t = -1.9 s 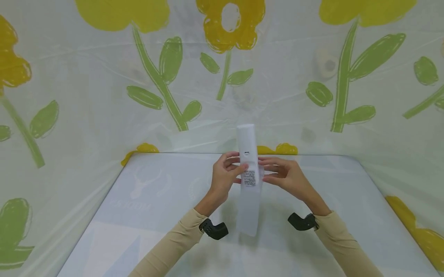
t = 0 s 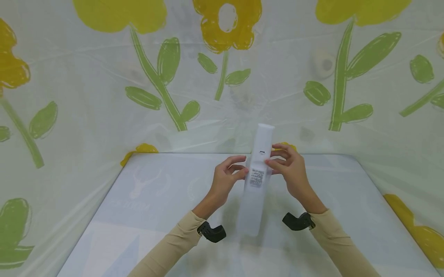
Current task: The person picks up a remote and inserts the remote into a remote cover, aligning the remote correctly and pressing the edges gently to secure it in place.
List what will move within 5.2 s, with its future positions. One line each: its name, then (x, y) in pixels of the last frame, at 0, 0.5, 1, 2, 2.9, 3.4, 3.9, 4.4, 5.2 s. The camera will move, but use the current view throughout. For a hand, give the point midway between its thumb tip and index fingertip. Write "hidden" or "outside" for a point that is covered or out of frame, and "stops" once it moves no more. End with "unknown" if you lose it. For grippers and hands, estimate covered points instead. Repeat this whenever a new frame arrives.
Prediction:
left hand: (247, 165) (246, 168) (247, 168) (250, 163) (243, 156) (244, 157) (247, 159) (248, 164) (248, 169)
right hand: (268, 155) (265, 154) (264, 155) (263, 160) (264, 175) (264, 175) (263, 169) (266, 157) (269, 151)

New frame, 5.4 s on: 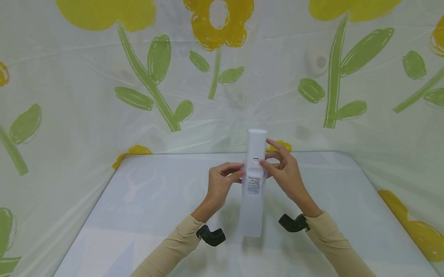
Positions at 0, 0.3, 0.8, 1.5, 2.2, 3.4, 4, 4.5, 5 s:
right hand: (263, 152) (262, 153) (262, 155) (262, 173) (262, 175) (264, 157) (260, 152) stops

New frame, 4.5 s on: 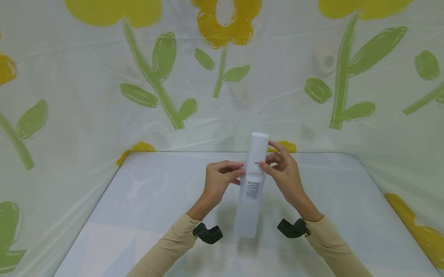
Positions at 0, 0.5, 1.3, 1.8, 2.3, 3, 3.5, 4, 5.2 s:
white remote control: (255, 174) (256, 174) (246, 174) (247, 173) (247, 173) (245, 176) (247, 174) (250, 171) (250, 180)
right hand: (263, 153) (264, 153) (256, 168) (260, 176) (259, 177) (257, 176) (256, 160) (259, 156) (257, 154)

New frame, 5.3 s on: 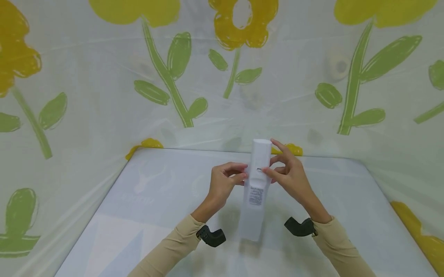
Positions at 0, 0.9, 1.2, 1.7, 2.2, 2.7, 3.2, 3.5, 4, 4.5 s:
white remote control: (258, 181) (253, 173) (254, 174) (255, 177) (256, 179) (260, 176) (260, 181) (260, 183) (258, 181) (254, 178)
right hand: (266, 155) (266, 170) (266, 175) (267, 177) (267, 170) (272, 154) (270, 156) (270, 157) (268, 158) (265, 174)

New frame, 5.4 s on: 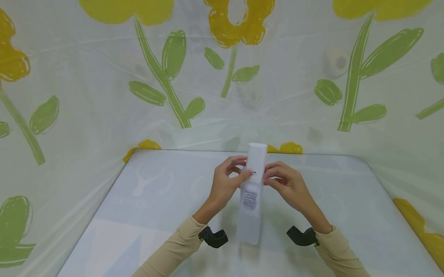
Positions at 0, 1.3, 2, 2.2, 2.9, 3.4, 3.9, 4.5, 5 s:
left hand: (248, 165) (247, 173) (247, 178) (249, 178) (248, 172) (247, 167) stops
right hand: (264, 181) (268, 159) (267, 161) (268, 162) (265, 162) (264, 176) (266, 182) stops

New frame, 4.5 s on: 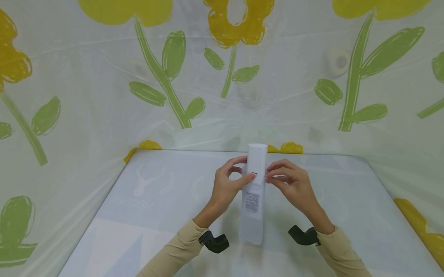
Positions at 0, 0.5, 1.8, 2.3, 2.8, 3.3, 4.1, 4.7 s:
left hand: (250, 167) (250, 167) (246, 173) (245, 175) (247, 173) (255, 175) (250, 173) (247, 167)
right hand: (266, 180) (267, 179) (265, 165) (263, 167) (266, 166) (266, 167) (267, 172) (266, 175)

